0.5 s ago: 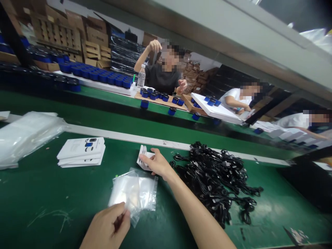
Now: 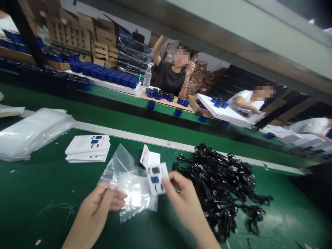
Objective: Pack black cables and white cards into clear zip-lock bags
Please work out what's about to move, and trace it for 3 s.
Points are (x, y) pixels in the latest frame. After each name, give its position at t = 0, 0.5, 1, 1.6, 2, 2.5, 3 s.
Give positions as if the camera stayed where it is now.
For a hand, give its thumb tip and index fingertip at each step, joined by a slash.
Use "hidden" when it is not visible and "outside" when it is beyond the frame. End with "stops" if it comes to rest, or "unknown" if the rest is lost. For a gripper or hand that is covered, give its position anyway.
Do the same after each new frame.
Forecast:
clear zip-lock bag: (117, 169) (122, 162) (140, 179) (141, 196) (126, 206) (127, 199) (127, 197)
white folded card: (158, 178) (135, 215) (150, 212) (145, 204) (125, 205) (125, 198) (123, 197)
coiled black cable: hidden (174, 172) (174, 172) (174, 172) (174, 172) (172, 164) (147, 214)
left hand: (116, 185)/(121, 195) (121, 179)/(122, 191) (141, 199)/(133, 218) (143, 215)/(143, 221) unknown
right hand: (161, 177)/(159, 186) (133, 226)/(133, 210) (157, 216)/(150, 218) (155, 217)/(152, 215) (146, 218)/(145, 226) (169, 171)/(174, 171) (156, 223)/(152, 222)

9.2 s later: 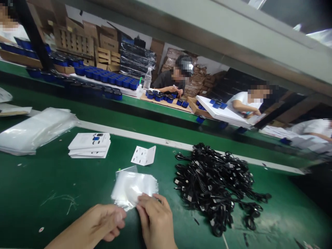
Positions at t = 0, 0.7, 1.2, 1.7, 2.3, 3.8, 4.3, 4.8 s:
clear zip-lock bag: (132, 190) (136, 192) (134, 198) (135, 219) (140, 197) (129, 197) (126, 193) (123, 188)
left hand: (126, 205)/(130, 211) (126, 185)/(125, 172) (126, 187)/(132, 186) (134, 203)/(133, 202) (144, 211)/(141, 221) (127, 205)/(120, 220) unknown
right hand: (142, 204)/(135, 206) (143, 197)/(141, 203) (146, 211)/(140, 214) (156, 201)/(147, 197) (135, 216)/(146, 226) (148, 176)/(143, 167) (138, 147)/(147, 151) (152, 152)/(154, 160)

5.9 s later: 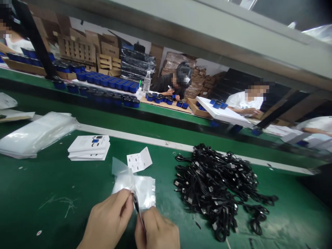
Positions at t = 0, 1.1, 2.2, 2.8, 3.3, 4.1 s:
clear zip-lock bag: (123, 176) (126, 193) (124, 189) (125, 188) (126, 187) (128, 191)
white folded card: (139, 209) (129, 198) (122, 191) (125, 190) (125, 188) (127, 193)
coiled black cable: hidden hidden hidden (174, 190) (141, 209) (138, 201)
left hand: (129, 195)/(128, 208) (132, 214)/(132, 223) (136, 206)/(133, 213) (139, 202)/(135, 212) (135, 206)/(135, 208) (136, 209)/(140, 213)
right hand: (146, 214)/(141, 224) (142, 216)/(141, 205) (189, 185)/(195, 191) (183, 192)/(180, 192) (148, 211)/(141, 213) (147, 213)/(140, 200)

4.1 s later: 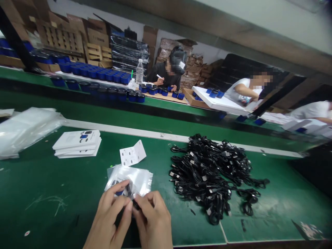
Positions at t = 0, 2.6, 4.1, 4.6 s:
clear zip-lock bag: (120, 185) (137, 217) (117, 239) hidden
white folded card: (118, 188) (138, 222) hidden hidden
coiled black cable: (131, 195) (135, 222) hidden hidden
right hand: (141, 206)/(133, 194) (150, 200)/(147, 209) (121, 240)/(123, 226) (133, 200)/(128, 201)

